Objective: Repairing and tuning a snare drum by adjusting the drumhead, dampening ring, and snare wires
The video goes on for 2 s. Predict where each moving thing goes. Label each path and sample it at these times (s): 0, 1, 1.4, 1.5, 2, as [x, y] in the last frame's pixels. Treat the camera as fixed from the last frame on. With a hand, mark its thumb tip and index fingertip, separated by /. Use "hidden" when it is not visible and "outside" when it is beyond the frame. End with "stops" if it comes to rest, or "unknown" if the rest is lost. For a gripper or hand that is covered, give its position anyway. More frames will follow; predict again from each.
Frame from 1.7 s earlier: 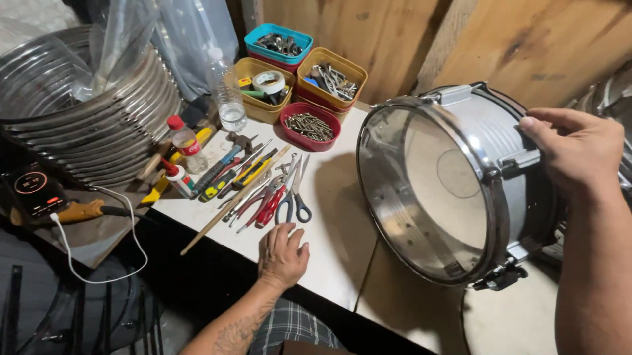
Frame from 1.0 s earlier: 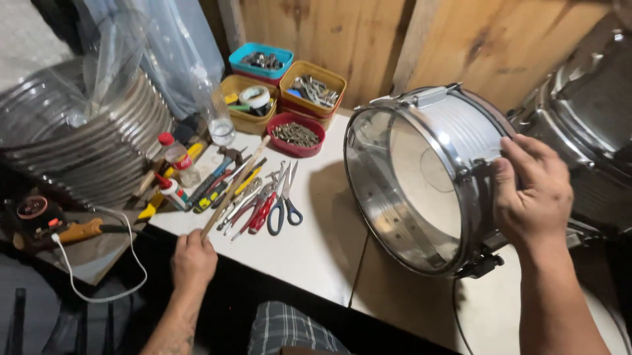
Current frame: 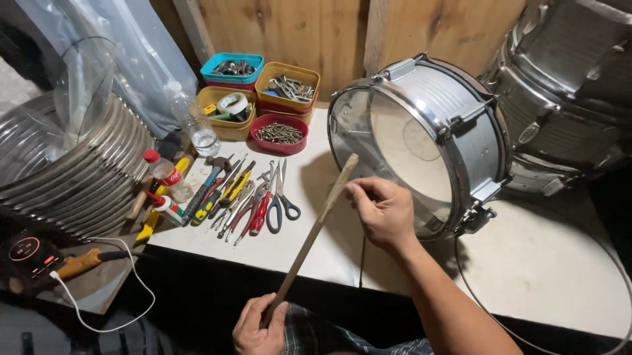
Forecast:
wooden drumstick: [309, 242] [228, 243] [251, 201] [277, 194] [247, 195]
left hand: [285, 303]/[276, 296] [230, 303]/[221, 296] [281, 253]/[279, 260] [285, 240]/[277, 232] [237, 247]/[232, 225]
right hand: [350, 187]/[346, 188] [354, 309]/[358, 309] [437, 318]/[439, 306] [440, 285]/[443, 268] [435, 165]/[460, 121]

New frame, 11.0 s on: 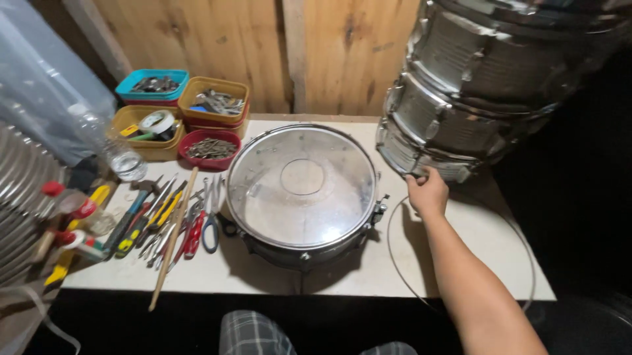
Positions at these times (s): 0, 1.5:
wooden drumstick: [174, 238] [161, 246]
right hand: [408, 174]/[421, 166] [318, 209]/[322, 208]

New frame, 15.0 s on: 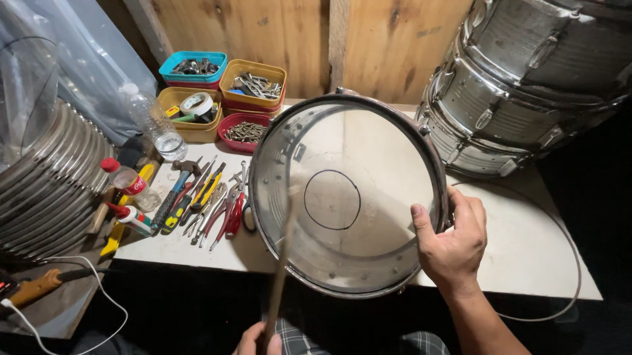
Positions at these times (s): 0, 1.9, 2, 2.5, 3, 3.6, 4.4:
silver snare drum: [348, 194] [348, 194] [348, 192] [342, 181] [340, 166] [322, 205] [392, 201]
wooden drumstick: [280, 271] hidden [273, 272] [268, 236] [237, 212] [177, 220] [294, 255]
right hand: [418, 208]/[443, 188] [421, 208]/[442, 191] [423, 204]/[441, 186] [418, 167]/[426, 158] [389, 128]/[392, 111] [373, 126]/[359, 114] [433, 140]/[433, 112]

